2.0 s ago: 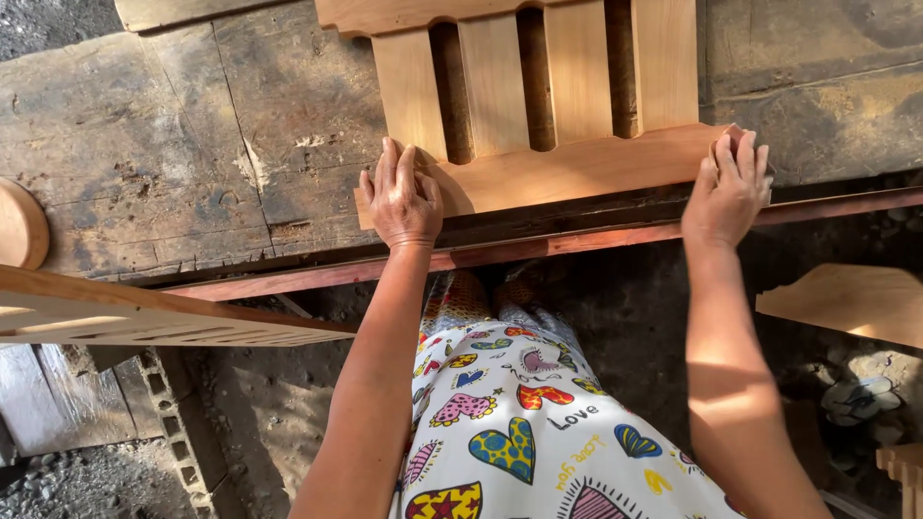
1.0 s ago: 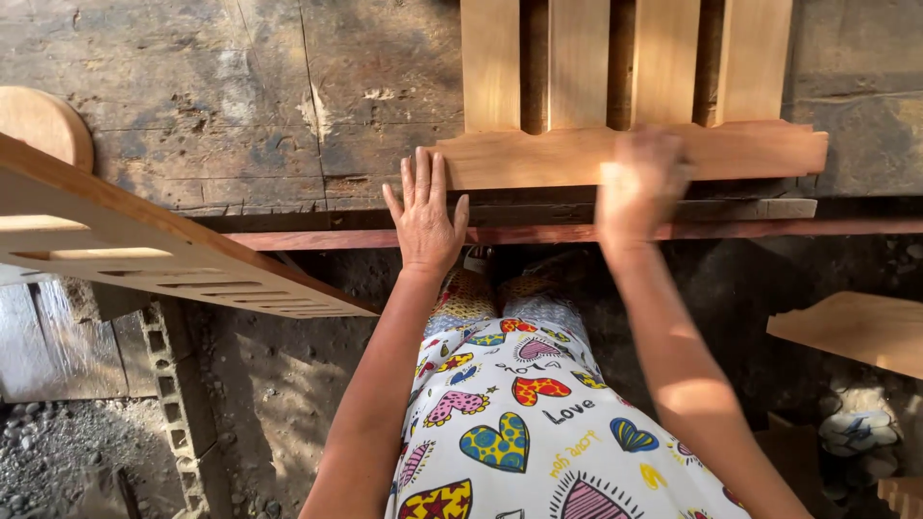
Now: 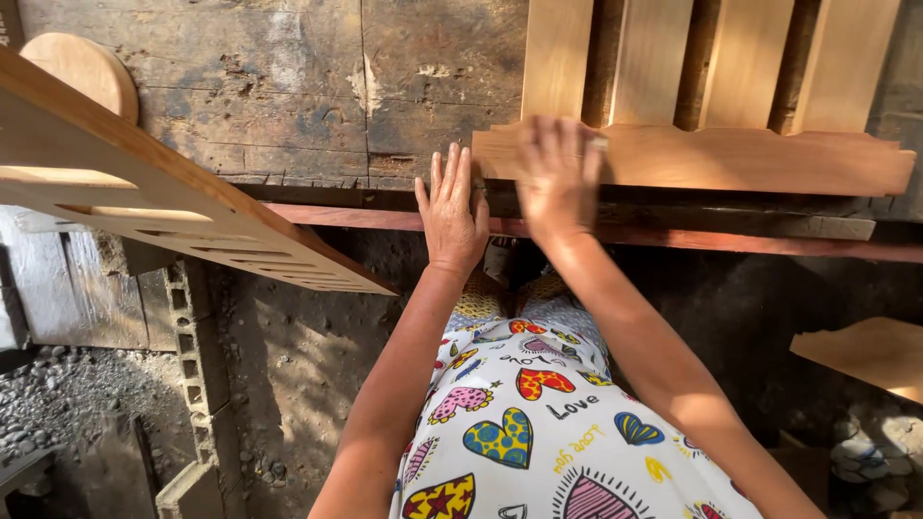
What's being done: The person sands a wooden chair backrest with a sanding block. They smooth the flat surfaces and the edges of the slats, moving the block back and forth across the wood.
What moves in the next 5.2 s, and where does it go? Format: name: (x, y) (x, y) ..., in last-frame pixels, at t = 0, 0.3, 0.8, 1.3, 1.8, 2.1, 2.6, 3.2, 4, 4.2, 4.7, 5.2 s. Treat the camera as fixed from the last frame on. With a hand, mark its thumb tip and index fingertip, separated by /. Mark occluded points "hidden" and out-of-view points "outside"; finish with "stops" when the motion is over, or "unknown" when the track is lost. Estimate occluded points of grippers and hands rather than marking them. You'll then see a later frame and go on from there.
slatted wooden chair backrest: (701, 50) (702, 54) (709, 59) (700, 68) (707, 56) (718, 48) (745, 46) (697, 54) stops
sanding block with reddish sandpaper: (562, 144) (542, 154) (674, 153) (802, 170) (633, 169) (838, 175) (730, 174) (614, 115) outside outside outside outside
left hand: (479, 194)/(465, 147) (447, 188)/(430, 145) (498, 179)/(483, 141) (503, 181)/(491, 148) (514, 147)/(503, 112) (570, 150)/(569, 101) (724, 154)/(714, 151) (611, 132)/(608, 125) outside outside outside outside
right hand: (529, 164)/(527, 132) (513, 178)/(508, 148) (655, 160)/(662, 136) (760, 181)/(772, 152) (589, 193)/(598, 158) (796, 178)/(810, 153) (769, 141)/(755, 136) (727, 145)/(758, 123) (757, 126)/(763, 141) (764, 121)/(770, 136) stops

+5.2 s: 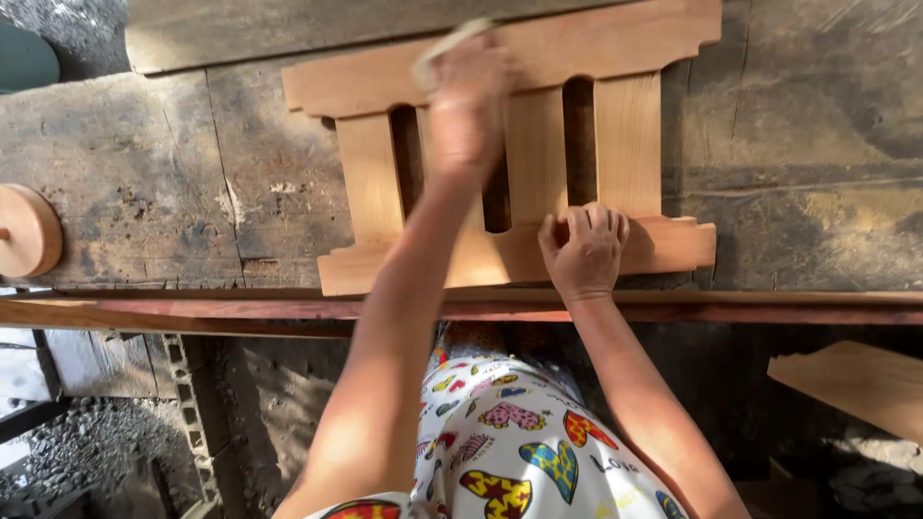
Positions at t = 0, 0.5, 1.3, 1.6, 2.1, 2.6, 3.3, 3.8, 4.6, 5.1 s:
sanding block with reddish sandpaper: (457, 56) (354, 78) (348, 81) (355, 85) (489, 176) (449, 252) (659, 117) (577, 52) (491, 75) (703, 19)
left hand: (484, 83)/(485, 67) (408, 95)/(398, 68) (398, 92)/(387, 71) (404, 88)/(402, 78) (483, 155)/(490, 146) (427, 223)/(426, 217) (422, 224)/(395, 185) stops
right hand: (553, 218)/(566, 232) (558, 219)/(566, 229) (561, 217)/(567, 229) (559, 217)/(566, 226) (542, 206)/(555, 199) (445, 237)/(457, 235) (643, 125)/(646, 94) (546, 74)/(553, 42) (486, 103)/(468, 76) (675, 37)/(683, 12)

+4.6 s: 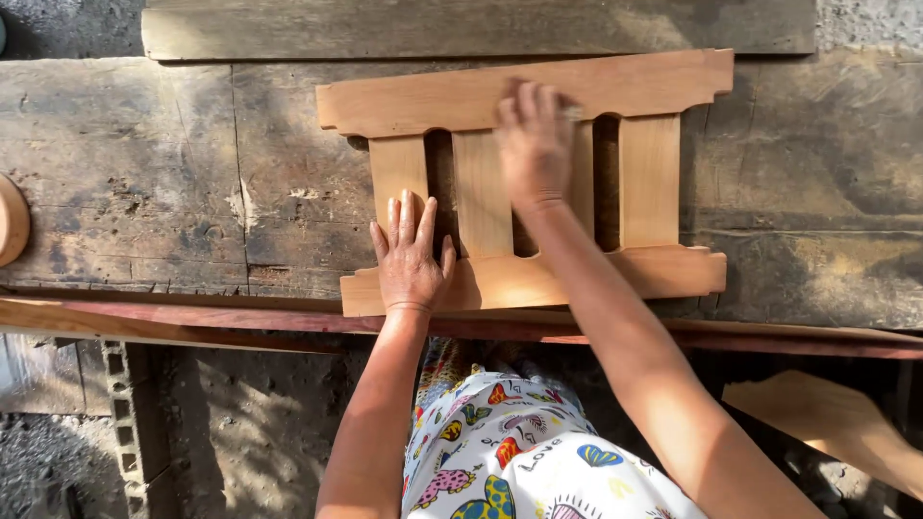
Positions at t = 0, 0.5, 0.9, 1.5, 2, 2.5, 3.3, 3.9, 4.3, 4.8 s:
sanding block with reddish sandpaper: (538, 104) (723, 76) (446, 87) (625, 91) (692, 89) (449, 100) (481, 84) (499, 80) (434, 86) (616, 97)
right hand: (528, 129)/(516, 102) (697, 89)/(706, 68) (426, 125)/(415, 96) (612, 108)/(616, 83) (658, 107)/(662, 83) (431, 118)/(427, 87) (469, 101)/(458, 87) (477, 92)/(472, 79) (428, 118)/(428, 114) (587, 115)/(585, 98)

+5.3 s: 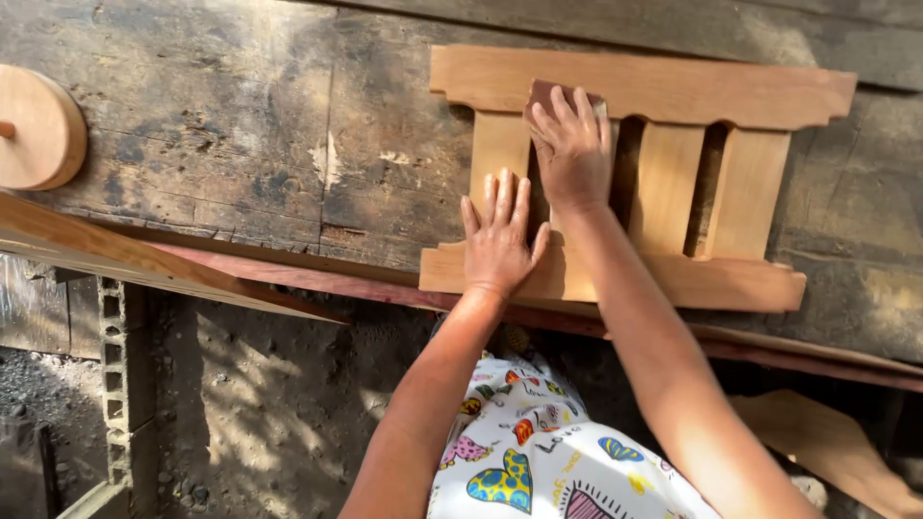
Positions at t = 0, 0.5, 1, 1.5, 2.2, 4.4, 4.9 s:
sanding block with reddish sandpaper: (565, 111) (782, 127) (786, 96) (598, 88) (718, 91) (538, 95) (831, 94)
right hand: (542, 130)/(540, 108) (752, 130)/(765, 113) (749, 107)/(764, 83) (569, 113)/(579, 81) (693, 108)/(695, 89) (511, 108)/(517, 93) (803, 112)/(814, 90)

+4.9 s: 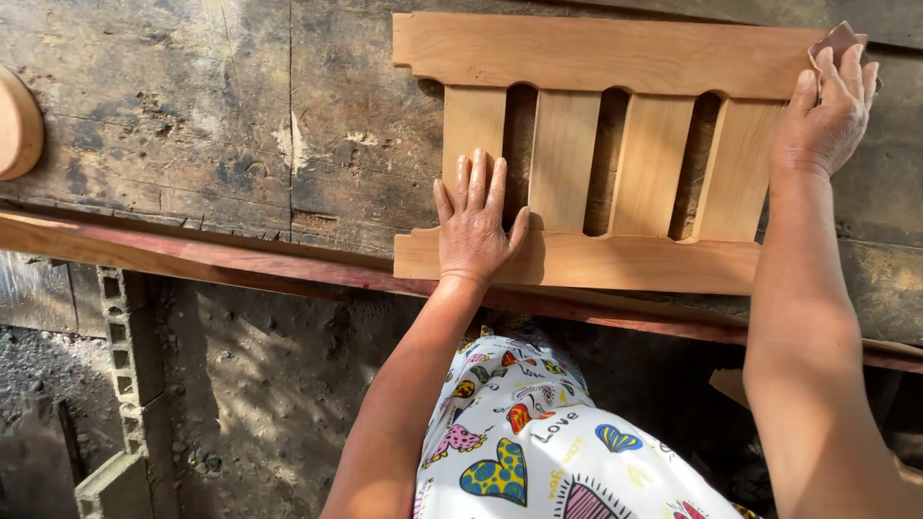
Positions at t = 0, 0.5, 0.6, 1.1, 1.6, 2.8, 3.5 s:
slatted wooden chair backrest: (607, 159) (600, 159) (598, 159) (595, 175) (594, 195) (605, 173) (604, 169)
sanding block with reddish sandpaper: (841, 56) (458, 62) (438, 69) (756, 141) (568, 267) (463, 287) (500, 275)
left hand: (525, 213)/(500, 164) (518, 220)/(501, 186) (517, 216)/(504, 168) (529, 220)/(503, 169) (528, 223)/(508, 180) (489, 305)/(498, 291) (529, 301)/(542, 294)
right hand: (809, 78)/(823, 51) (441, 94)/(434, 62) (415, 104)/(406, 72) (743, 128)/(728, 148) (596, 243)/(595, 235) (749, 278)/(759, 263) (726, 291)/(748, 268)

